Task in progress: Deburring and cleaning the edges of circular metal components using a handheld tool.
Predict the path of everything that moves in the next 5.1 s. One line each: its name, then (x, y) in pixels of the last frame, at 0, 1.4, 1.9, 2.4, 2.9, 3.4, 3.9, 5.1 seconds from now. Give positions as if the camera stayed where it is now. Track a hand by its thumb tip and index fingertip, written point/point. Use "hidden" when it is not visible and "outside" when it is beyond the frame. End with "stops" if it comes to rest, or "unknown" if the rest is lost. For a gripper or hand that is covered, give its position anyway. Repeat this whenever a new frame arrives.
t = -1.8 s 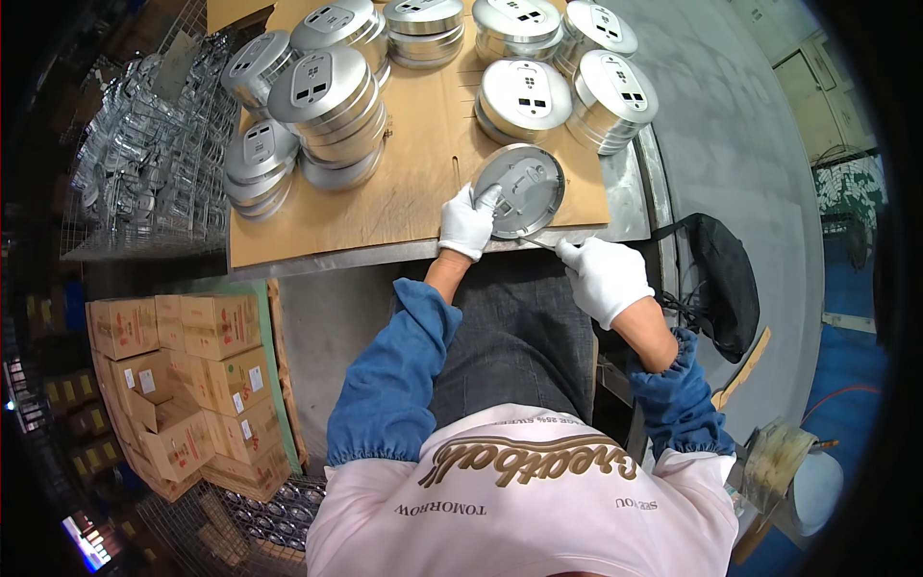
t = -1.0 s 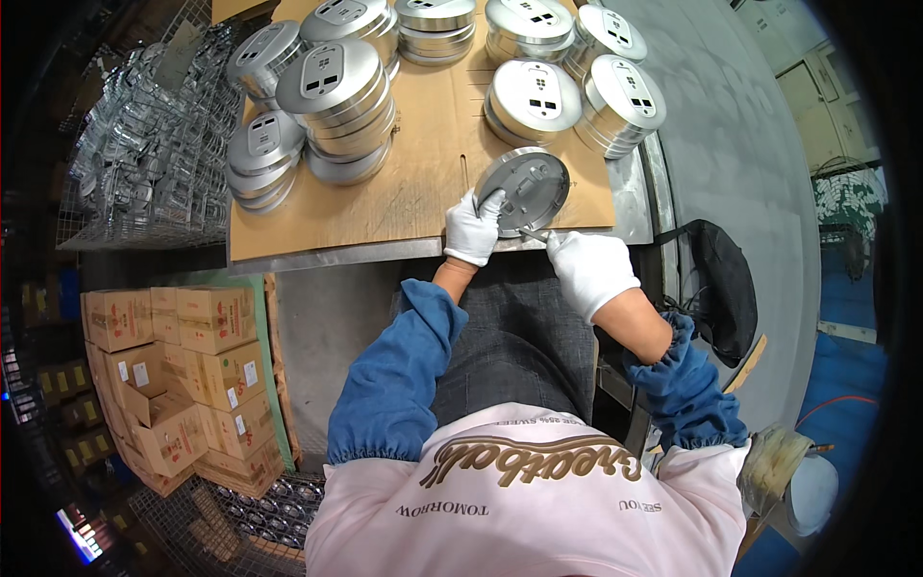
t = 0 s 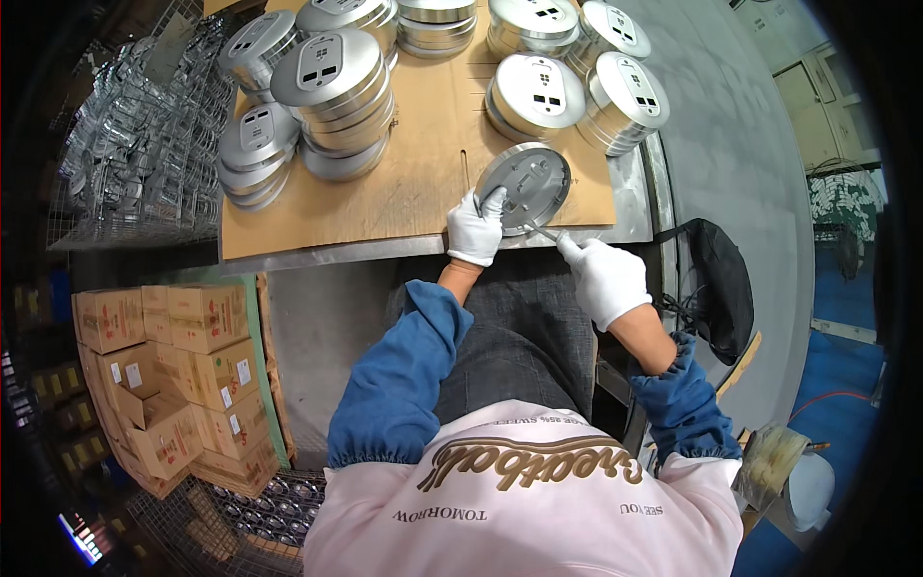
round silver metal cover: (524, 189) (544, 193) (511, 172) (509, 176) (517, 184) (507, 174) stops
slim metal deburring tool: (555, 239) (606, 204) (615, 183) (542, 231) (538, 221) (527, 239) (539, 232) (537, 228)
left hand: (503, 189)/(494, 189) (520, 195)/(521, 192) (496, 163)/(491, 165) (497, 172)/(484, 179) (506, 182)/(492, 183) (493, 174)/(483, 182) stops
right hand: (585, 266)/(568, 243) (576, 227)/(598, 202) (599, 202)/(613, 173) (565, 252)/(557, 240) (557, 241)/(554, 238) (544, 280)/(539, 244) (567, 259)/(553, 238) (566, 259)/(549, 231)

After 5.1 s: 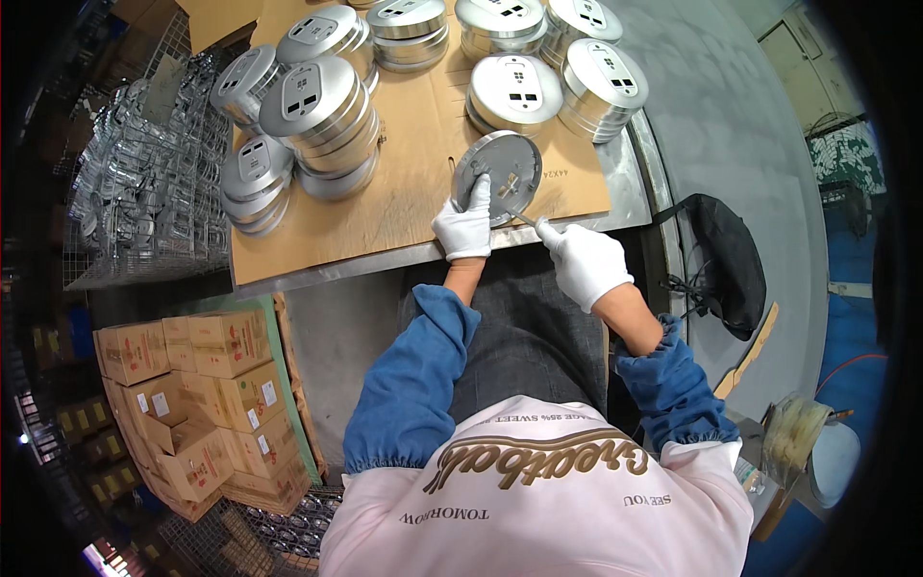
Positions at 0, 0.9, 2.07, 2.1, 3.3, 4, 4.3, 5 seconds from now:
round silver metal cover: (498, 179) (491, 181) (480, 177) (482, 177) (479, 183) (495, 189) (490, 187) (518, 199)
slim metal deburring tool: (532, 224) (528, 224) (527, 228) (528, 228) (519, 236) (519, 228) (515, 230) (579, 197)
left hand: (485, 175)/(476, 184) (487, 153)/(465, 156) (464, 179)/(457, 176) (465, 180)/(459, 178) (458, 190)/(455, 205) (474, 197)/(467, 203) (470, 193)/(464, 200) (490, 201)/(493, 205)
right hand: (564, 250)/(544, 225) (552, 238)/(552, 236) (551, 253)/(538, 227) (552, 254)/(540, 230) (547, 268)/(529, 237) (550, 241)/(541, 238) (546, 249)/(541, 243) (553, 221)/(573, 194)

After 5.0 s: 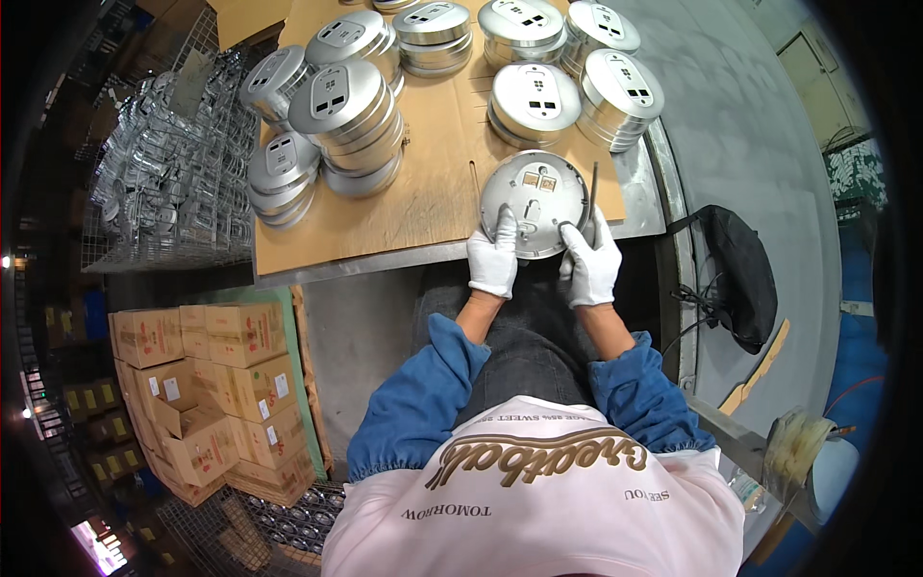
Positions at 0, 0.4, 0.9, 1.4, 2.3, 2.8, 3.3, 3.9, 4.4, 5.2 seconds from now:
round silver metal cover: (534, 205) (538, 215) (514, 190) (522, 195) (508, 192) (522, 194) (516, 193) (517, 202) (538, 207) (512, 192)
slim metal deburring tool: (593, 205) (606, 188) (552, 235) (547, 231) (550, 235) (541, 232) (540, 232) (593, 216) (606, 180) (610, 195)
left hand: (506, 206)/(510, 210) (522, 211)/(511, 211) (501, 186)/(489, 199) (512, 192)/(494, 204) (494, 187)/(485, 205) (511, 194)/(496, 204) (505, 190)/(494, 202) (495, 197)/(499, 207) (487, 197)/(501, 203) (495, 226)/(495, 203)
right hand: (566, 227)/(587, 201) (589, 198)/(606, 161) (577, 256)/(566, 241) (576, 247)/(568, 245) (578, 256)/(560, 241) (572, 244)/(559, 238) (573, 252)/(568, 251) (570, 236)/(593, 207) (585, 207)/(599, 175) (598, 206)/(606, 175)

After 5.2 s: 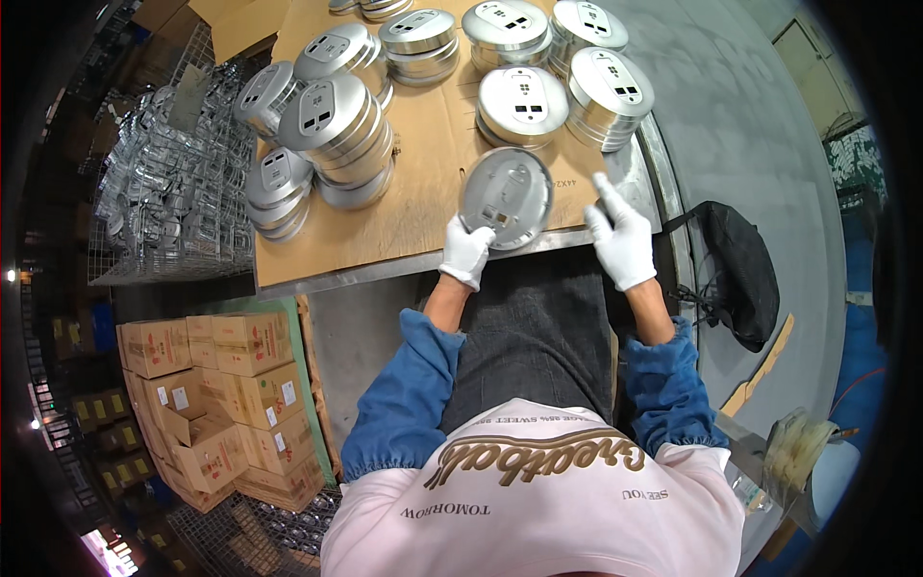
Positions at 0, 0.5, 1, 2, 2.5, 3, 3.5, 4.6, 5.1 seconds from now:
round silver metal cover: (505, 198) (516, 200) (503, 196) (528, 99) stops
round silver metal cover: (418, 29) (418, 29) (418, 29) (418, 29) (418, 29) (418, 29) (418, 29) (424, 44) outside
slim metal deburring tool: (603, 198) (545, 246) (536, 244) (630, 213) (633, 175) (637, 194) (638, 206) (634, 201) (634, 197)
left hand: (489, 232)/(490, 209) (492, 227)/(485, 210) (491, 227)/(486, 210) (539, 112)/(537, 91) (483, 111)/(460, 78) (463, 19)/(427, 11) (458, 33)/(434, 34) (449, 68)/(434, 15) (422, 12)/outside
right hand: (591, 209)/(599, 177) (568, 268)/(564, 255) (551, 282)/(545, 246) (625, 227)/(634, 207) (625, 188)/(632, 174) (628, 200)/(641, 183) (622, 217)/(645, 197) (621, 208)/(644, 186) (621, 202)/(645, 180)

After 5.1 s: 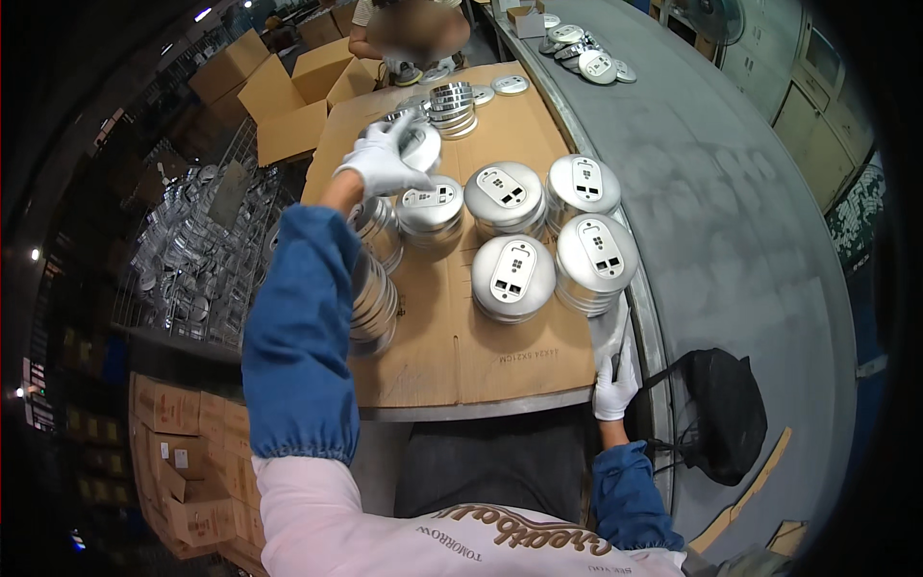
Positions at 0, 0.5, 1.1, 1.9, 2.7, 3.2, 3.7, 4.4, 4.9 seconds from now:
round silver metal cover: (408, 149) (460, 364) (457, 365) (469, 360) (486, 366) (479, 363) (485, 366) (469, 359) (475, 368)
slim metal deburring tool: (619, 353) (625, 333) (584, 390) (514, 411) (512, 401) (518, 398) (511, 398) (507, 404) (509, 405)
left hand: (427, 186)/(410, 112) (410, 341)/(464, 332) (442, 367)/(440, 351) (461, 365)/(449, 361) (477, 372)/(467, 372) (471, 366)/(464, 365) (478, 372)/(468, 373) (462, 368)/(457, 371) (468, 374)/(461, 372)
right hand: (606, 358)/(630, 337) (612, 342)/(627, 324) (573, 408)/(587, 382) (523, 431)/(522, 412) (524, 416)/(525, 410) (525, 415)/(523, 401) (524, 414)/(527, 408) (523, 429)/(514, 404) (528, 419)/(524, 412)

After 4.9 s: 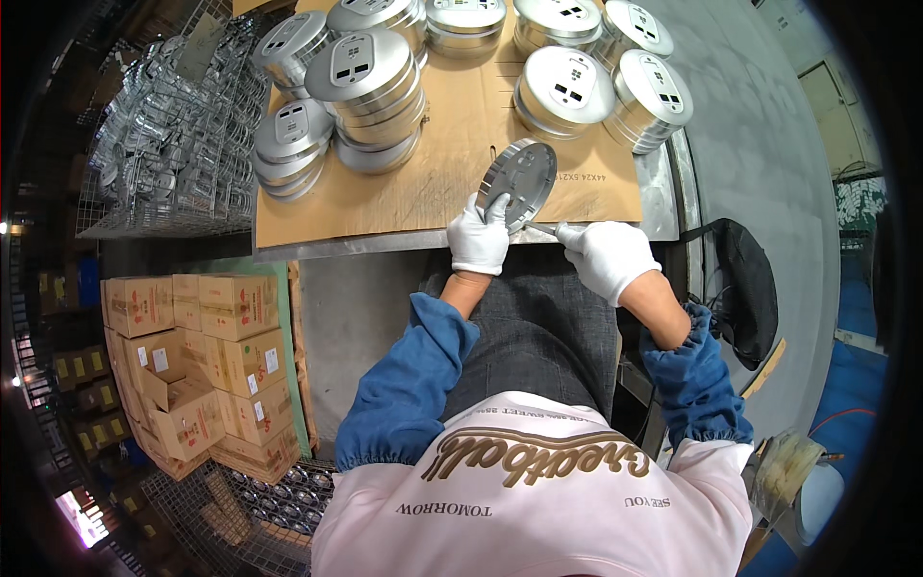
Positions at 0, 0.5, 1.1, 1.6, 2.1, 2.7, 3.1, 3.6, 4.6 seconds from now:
round silver metal cover: (516, 185) (522, 186) (497, 182) (484, 200) (498, 184) (509, 195) stops
slim metal deburring tool: (555, 232) (545, 225) (538, 235) (545, 230) (545, 239) (529, 238) stops
left hand: (505, 194)/(493, 194) (509, 198)/(499, 200) (488, 191)/(478, 192) (471, 176)/(469, 184) (476, 182)/(471, 196) (486, 200)/(478, 211) (482, 197)/(478, 203) stops
right hand: (578, 250)/(572, 242) (574, 236)/(569, 233) (562, 269)/(549, 239) (574, 267)/(556, 229) (564, 260)/(554, 236) (552, 257)/(546, 247) (555, 262)/(551, 257) (550, 272)/(540, 247) (551, 266)/(537, 241)

